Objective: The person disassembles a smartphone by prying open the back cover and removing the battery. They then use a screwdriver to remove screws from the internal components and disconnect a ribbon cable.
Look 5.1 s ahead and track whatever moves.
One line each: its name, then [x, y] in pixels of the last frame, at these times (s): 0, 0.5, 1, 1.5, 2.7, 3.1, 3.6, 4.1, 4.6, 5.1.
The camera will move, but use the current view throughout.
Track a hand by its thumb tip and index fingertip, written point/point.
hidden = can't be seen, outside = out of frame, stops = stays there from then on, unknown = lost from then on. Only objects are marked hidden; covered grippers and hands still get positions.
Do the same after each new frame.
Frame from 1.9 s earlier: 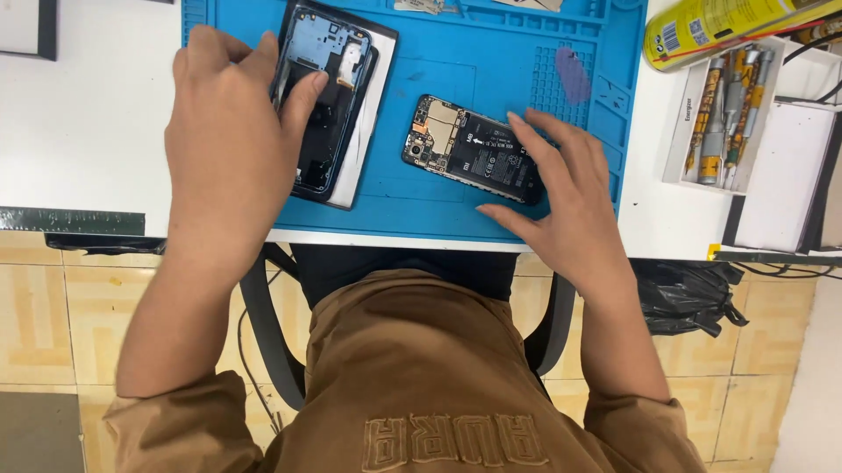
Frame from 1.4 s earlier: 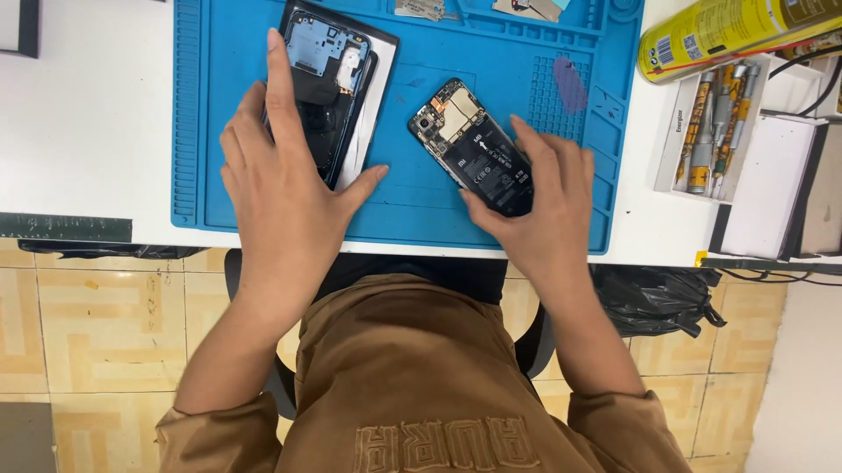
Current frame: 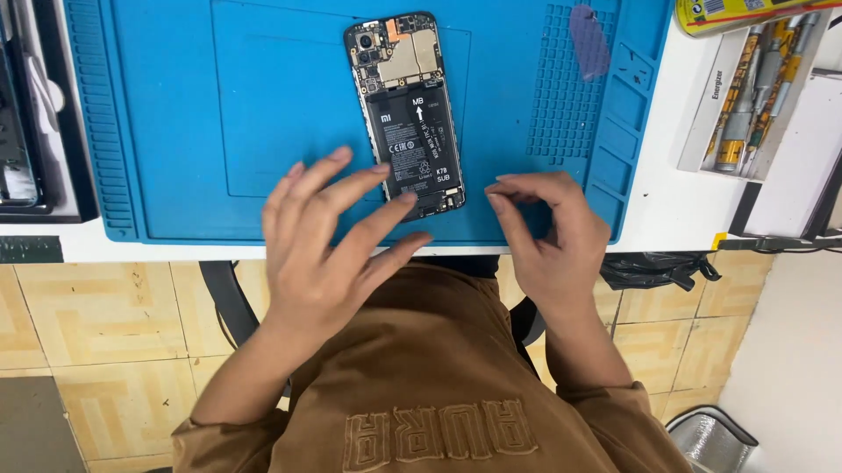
left hand: [430, 230]/[410, 200] [423, 203]/[409, 180] [425, 198]/[408, 172] [420, 190]/[405, 163] [392, 192]/[383, 165] [394, 188]/[387, 167] [397, 198]/[387, 175] [394, 198]/[383, 175] [394, 200]/[382, 177] [386, 208]/[372, 180]
right hand: [492, 195]/[504, 182] [498, 186]/[507, 184] [499, 181]/[511, 175] [506, 154]/[508, 138] [428, 52]/[433, 50] [444, 165]/[448, 158] [442, 181]/[438, 179] [438, 181]/[432, 178] [439, 182]/[440, 174] [390, 56]/[385, 51]

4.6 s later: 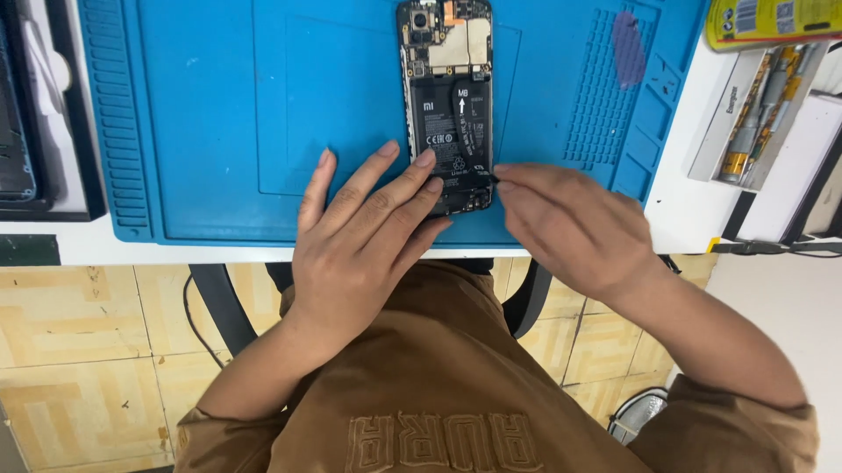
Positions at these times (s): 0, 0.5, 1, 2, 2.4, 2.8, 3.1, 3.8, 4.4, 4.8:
black ribbon cable: [470, 133] [468, 135] [470, 139] outside outside stops
left hand: [448, 210]/[442, 187] [442, 219]/[434, 191] [443, 222]/[435, 195] outside [20, 107]/[16, 144] [493, 211]/[494, 185] [494, 210]/[492, 185] [493, 189]/[491, 182] [504, 196]/[496, 174] [511, 201]/[501, 182]
right hand: [498, 194]/[506, 188] [464, 66]/[462, 61] [462, 71]/[462, 66] [612, 208]/[583, 174] [592, 207]/[579, 198] [569, 194]/[577, 187] [568, 192]/[580, 183] [565, 197]/[572, 182] stops

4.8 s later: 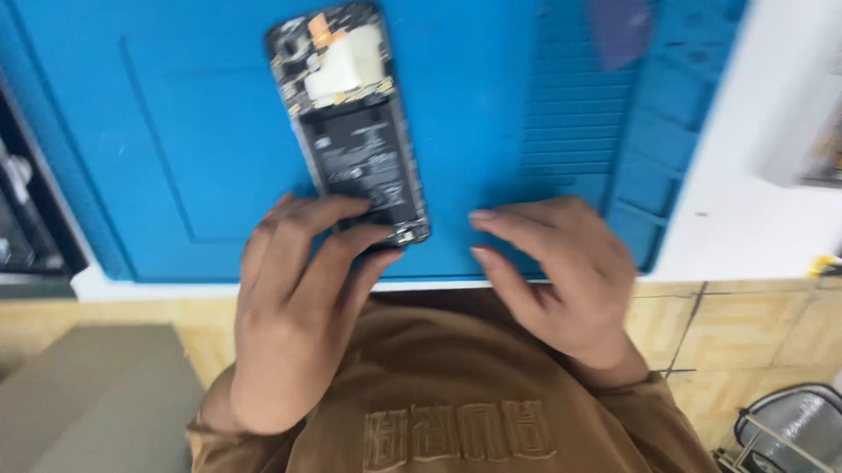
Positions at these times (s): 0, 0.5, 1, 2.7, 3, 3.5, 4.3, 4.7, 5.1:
metal tweezers with orange end: hidden hidden hidden outside [717, 269] [495, 352] [458, 254] [464, 253] [529, 199]
left hand: [396, 255]/[383, 233] [401, 285]/[378, 264] [401, 313]/[380, 296] [387, 291]/[358, 270] [468, 380]/[427, 371] [452, 394]/[433, 383] [352, 250]/[338, 213] stops
right hand: [478, 244]/[482, 219] outside outside outside [814, 363]/[805, 340] [480, 374]/[499, 304] [445, 269]/[437, 234] [446, 272]/[436, 231] [518, 223]/[446, 208]

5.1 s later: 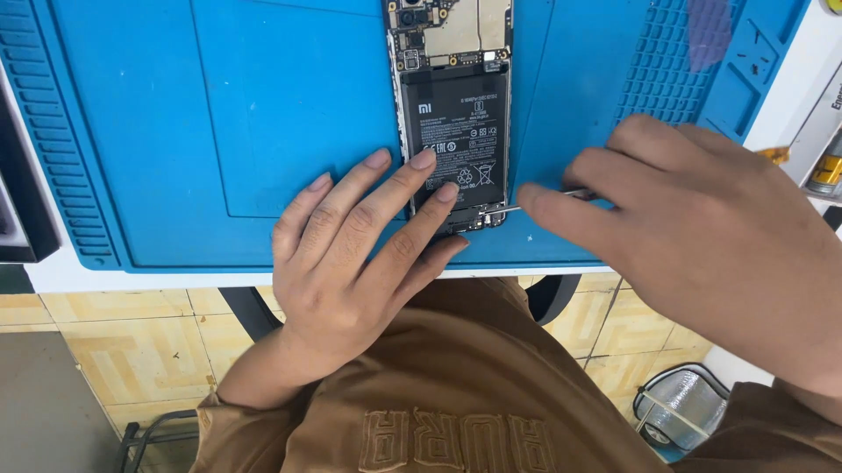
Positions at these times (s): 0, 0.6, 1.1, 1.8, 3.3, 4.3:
metal tweezers with orange end: [631, 184] [603, 143] [592, 211] [528, 228] hidden hidden
orange precision screwdriver: hidden hidden hidden hidden [595, 311] [516, 383]
left hand: [463, 231]/[449, 193] [458, 227]/[445, 194] [463, 232]/[447, 193] [456, 265]/[460, 218] [448, 270]/[432, 237] [445, 286]/[427, 254]
right hand: [607, 208]/[536, 191] [568, 168]/[524, 179] [519, 236]/[532, 197] [498, 239]/[513, 222] [529, 283]/[732, 342] [497, 382]/[557, 403]

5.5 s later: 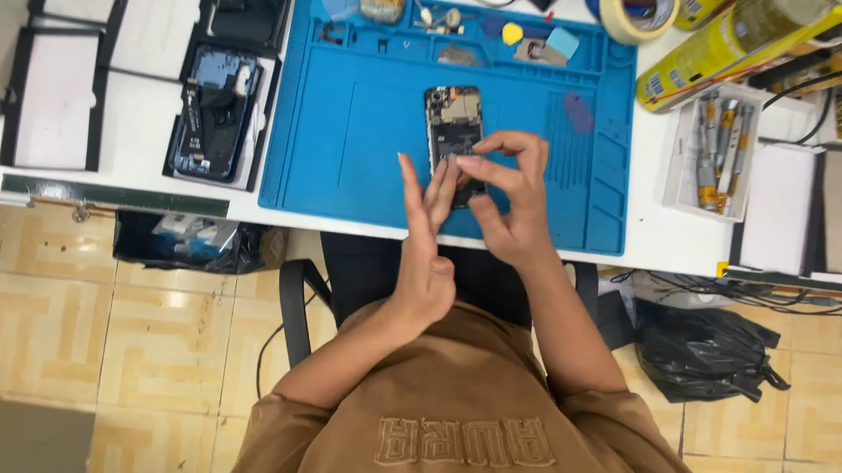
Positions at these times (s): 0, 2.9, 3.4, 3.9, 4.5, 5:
opened smartphone with exposed battery: [455, 147] [455, 147] [455, 147] [459, 137] [438, 170] [440, 176]
orange and black patterned pry knife: hidden hidden hidden hidden [584, 199] [571, 185]
left hand: [439, 270]/[408, 160] [478, 200]/[479, 177] [457, 192]/[468, 167] [433, 172]/[498, 126] [475, 182]/[450, 127] [469, 182]/[444, 131]
right hand: [471, 196]/[456, 162] [750, 175]/[755, 168] unknown

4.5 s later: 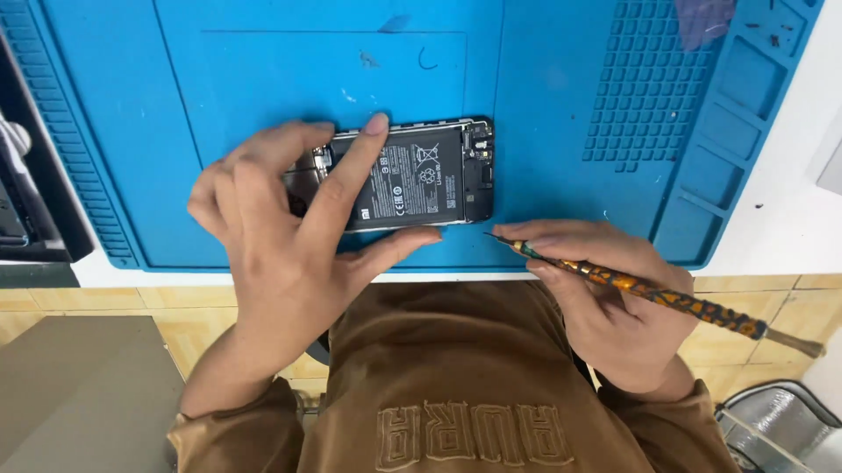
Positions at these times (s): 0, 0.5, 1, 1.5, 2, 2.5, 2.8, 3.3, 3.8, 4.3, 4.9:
orange and black patterned pry knife: [651, 292] [631, 255] [595, 300] [526, 342] [611, 330] [554, 360] [548, 352] [559, 354] [567, 353] [582, 352] [615, 333]
left hand: [442, 228]/[376, 129] [434, 215]/[370, 124] [434, 219]/[370, 125] [441, 228]/[384, 126] [448, 199]/[493, 147] [461, 153]/[542, 119] [488, 171]/[547, 151] [496, 223]/[485, 163] [503, 222]/[493, 171] [497, 221]/[499, 170] [492, 226]/[480, 180]
right hand: [540, 262]/[543, 247] [536, 241]/[534, 221] [497, 255]/[504, 238] [492, 274]/[492, 268] [512, 274]/[512, 259] [506, 271]/[504, 271] [508, 269]/[505, 272] [503, 271]/[505, 272] [508, 271]/[512, 266] [533, 285]/[516, 265] [529, 283]/[528, 266]

